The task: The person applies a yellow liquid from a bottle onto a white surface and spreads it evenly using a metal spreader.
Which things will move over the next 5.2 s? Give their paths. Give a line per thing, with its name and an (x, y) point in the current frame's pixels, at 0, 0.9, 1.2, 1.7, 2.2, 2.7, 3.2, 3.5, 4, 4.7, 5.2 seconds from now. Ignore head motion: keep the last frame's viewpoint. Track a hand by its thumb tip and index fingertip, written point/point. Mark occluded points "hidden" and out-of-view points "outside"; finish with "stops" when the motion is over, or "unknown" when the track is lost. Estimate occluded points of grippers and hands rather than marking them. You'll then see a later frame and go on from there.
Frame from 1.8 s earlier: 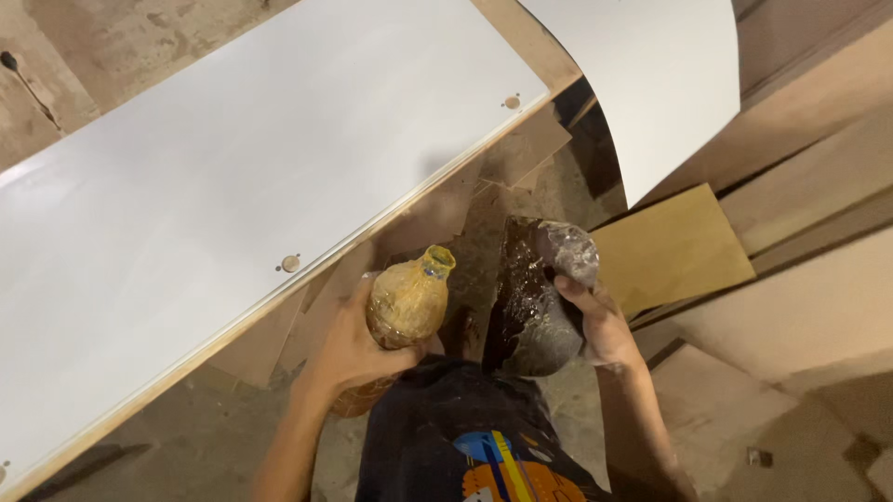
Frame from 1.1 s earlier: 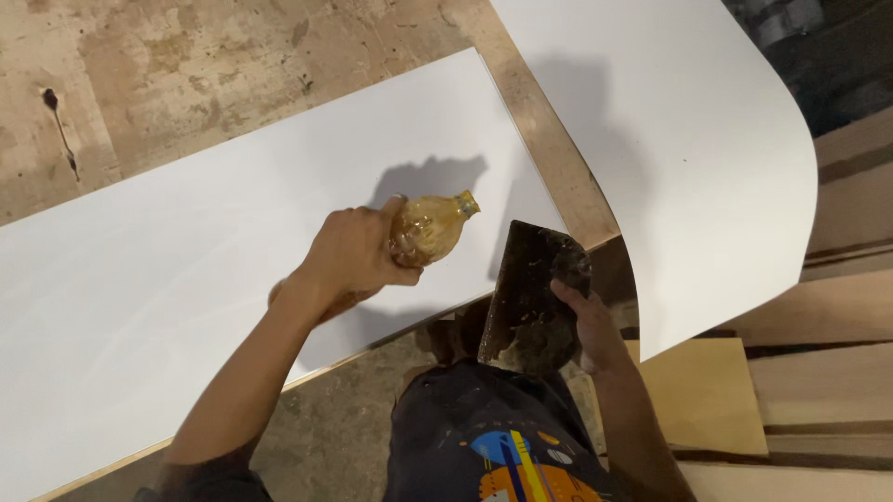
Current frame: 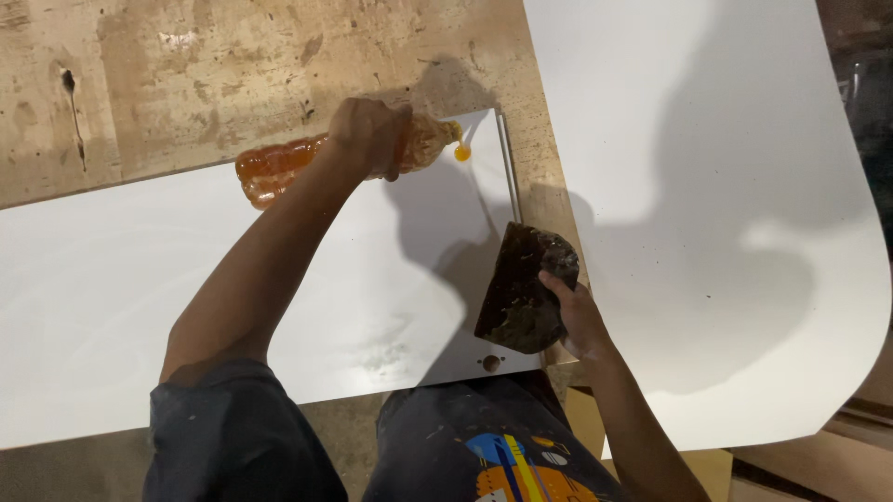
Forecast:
plastic bottle of yellow glue: (343, 156) (115, 283) (124, 294) (102, 300) (104, 327) (156, 323) stops
dark metal spreader: (526, 286) (244, 290) (132, 281) (167, 292) (342, 266) (455, 179) (464, 175) (470, 163) (479, 211) (471, 236) (487, 273)
left hand: (387, 179)/(399, 124) (140, 278)/(127, 242) (122, 311)/(89, 265) (103, 308)/(29, 304) (132, 323)/(52, 353) (428, 335)/(363, 282) (432, 335)/(361, 278) (435, 337)/(359, 278) (432, 336)/(356, 275) stops
right hand: (531, 266)/(538, 273) (234, 277)/(257, 291) (132, 285)/(168, 300) (171, 304)/(192, 302) (345, 272)/(360, 254) (470, 196)/(446, 186) (489, 182)/(454, 181) (498, 171)/(460, 171) (501, 219)/(468, 224) (498, 250)/(458, 250) (506, 294)/(471, 285)

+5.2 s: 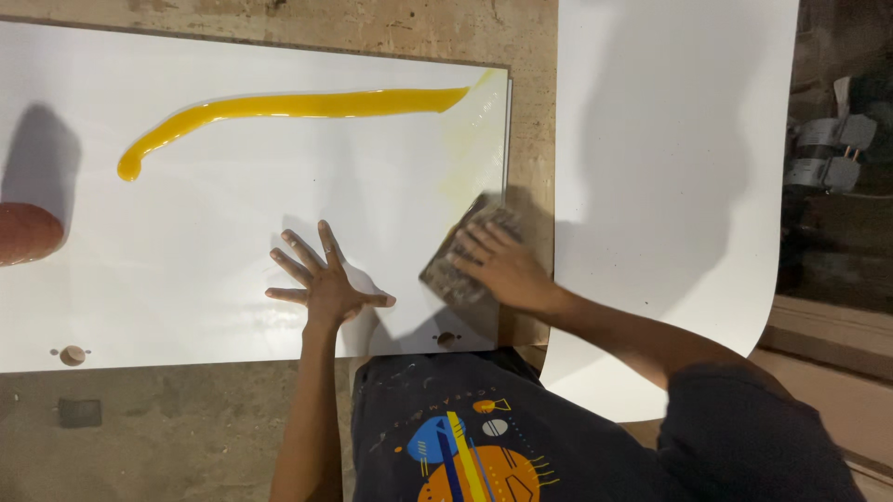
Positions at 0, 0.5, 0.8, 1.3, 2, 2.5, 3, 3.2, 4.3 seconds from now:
dark metal spreader: (472, 251) (515, 280) (463, 284) (488, 298) (478, 275) (509, 322) (510, 315) (499, 319) (553, 346)
left hand: (394, 305)/(316, 222) (389, 305)/(316, 225) (375, 308)/(321, 235) (374, 307)/(324, 244) stops
right hand: (487, 276)/(453, 260) (529, 294)/(497, 288) (484, 303)/(446, 295) (504, 315)/(469, 309) (492, 289)/(465, 283) (527, 337)/(496, 333) (526, 333)/(499, 327) (516, 342)/(487, 335) (565, 363)/(544, 357)

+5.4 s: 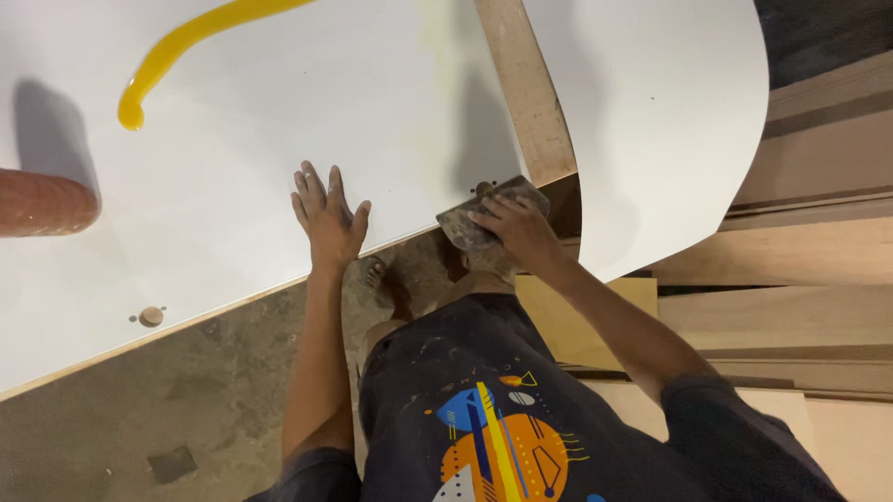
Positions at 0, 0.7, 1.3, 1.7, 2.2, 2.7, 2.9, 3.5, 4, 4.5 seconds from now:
dark metal spreader: (493, 213) (446, 173) (507, 251) (482, 154) (477, 162) (500, 245) (502, 153) (463, 136) (518, 212) (479, 134)
right hand: (502, 237)/(475, 217) (458, 198)/(424, 178) (520, 256)/(493, 238) (473, 189)/(458, 152) (488, 178)/(454, 170) (527, 257)/(496, 238) (516, 166)/(489, 147) (478, 154)/(444, 146) (531, 230)/(500, 217) (494, 152)/(463, 145)

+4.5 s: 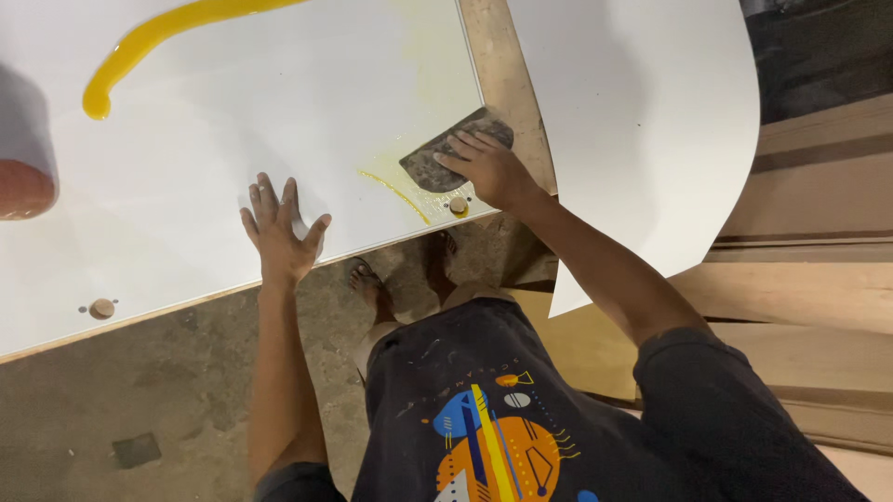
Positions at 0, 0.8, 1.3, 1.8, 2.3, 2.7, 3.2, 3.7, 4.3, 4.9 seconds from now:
dark metal spreader: (456, 151) (490, 235) (464, 167) (473, 145) (520, 175) (552, 167) (394, 185) (410, 237) (371, 22) outside
left hand: (331, 214)/(292, 182) (331, 215)/(290, 183) (332, 213)/(291, 181) (331, 209)/(290, 182) (328, 208)/(283, 187) (329, 205)/(280, 186) (320, 210)/(278, 186) (290, 233)/(277, 205) (244, 217)/(228, 199) (238, 210)/(226, 193)
right hand: (471, 170)/(440, 161) (505, 252)/(471, 232) (483, 176)/(454, 165) (496, 160)/(462, 164) (538, 189)/(513, 196) (566, 173)/(541, 184) (427, 199)/(398, 187) (421, 258)/(393, 230) (378, 42)/(346, 16) outside

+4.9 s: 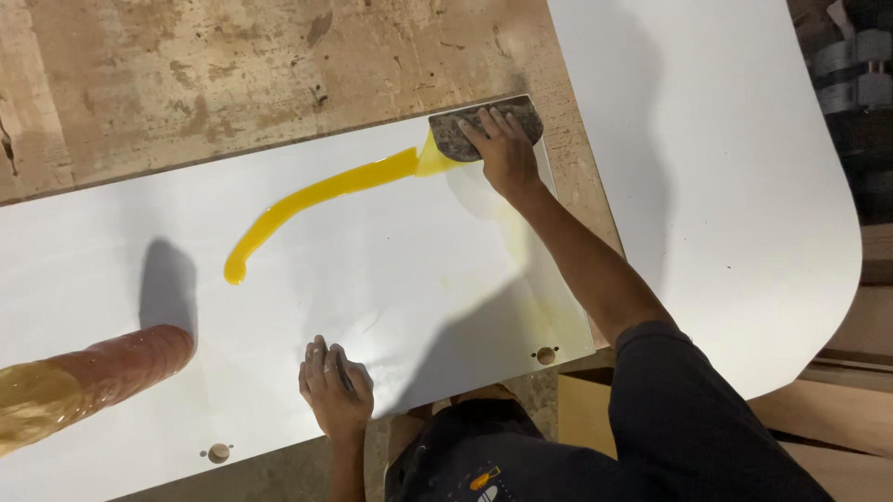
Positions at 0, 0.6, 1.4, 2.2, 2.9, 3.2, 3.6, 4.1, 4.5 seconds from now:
dark metal spreader: (486, 128) (486, 126) (487, 120) (484, 389) (424, 198) (426, 144) (421, 143) (425, 147) (460, 303)
left hand: (346, 366)/(335, 347) (345, 365)/(333, 346) (344, 360)/(334, 344) (352, 370)/(338, 348) (330, 370)/(316, 348) (321, 372)/(310, 350) stops
right hand: (498, 146)/(462, 123) (499, 147)/(463, 123) (496, 139)/(463, 111) (491, 409)/(465, 380) (427, 213)/(394, 190) (432, 161)/(400, 135) (433, 164)/(395, 136) (436, 173)/(401, 141) (467, 326)/(435, 298)

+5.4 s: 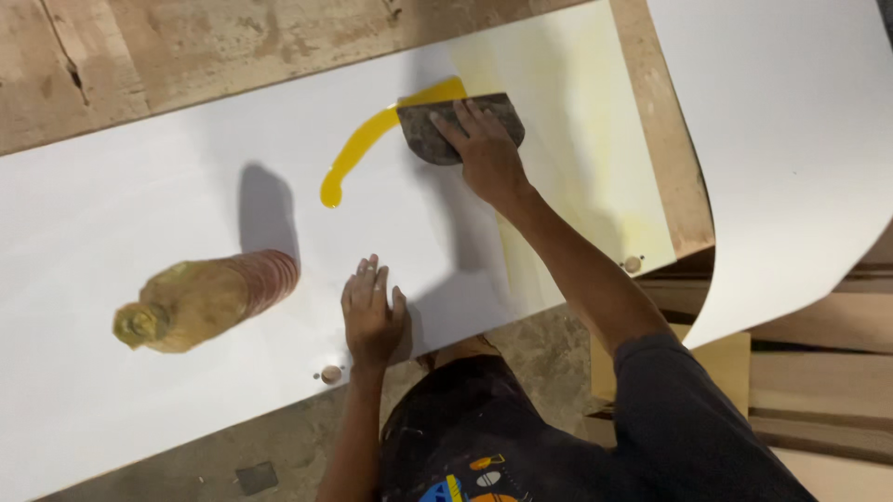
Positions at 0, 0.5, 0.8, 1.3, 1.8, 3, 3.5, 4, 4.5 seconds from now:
dark metal spreader: (460, 128) (443, 90) (443, 76) (479, 142) (529, 326) (382, 107) (385, 85) (440, 214) (483, 356)
left hand: (397, 291)/(387, 271) (390, 291)/(379, 263) (389, 290)/(380, 264) (392, 289)/(380, 264) (398, 304)/(367, 274) (383, 309)/(359, 277) (383, 311)/(358, 278) (384, 312)/(359, 282) (301, 332)/(289, 328)
right hand: (469, 156)/(434, 123) (457, 112)/(416, 87) (458, 99)/(415, 72) (485, 164)/(456, 142) (536, 355)/(509, 323) (385, 126)/(354, 105) (391, 106)/(355, 82) (450, 237)/(415, 209) (496, 384)/(461, 352)

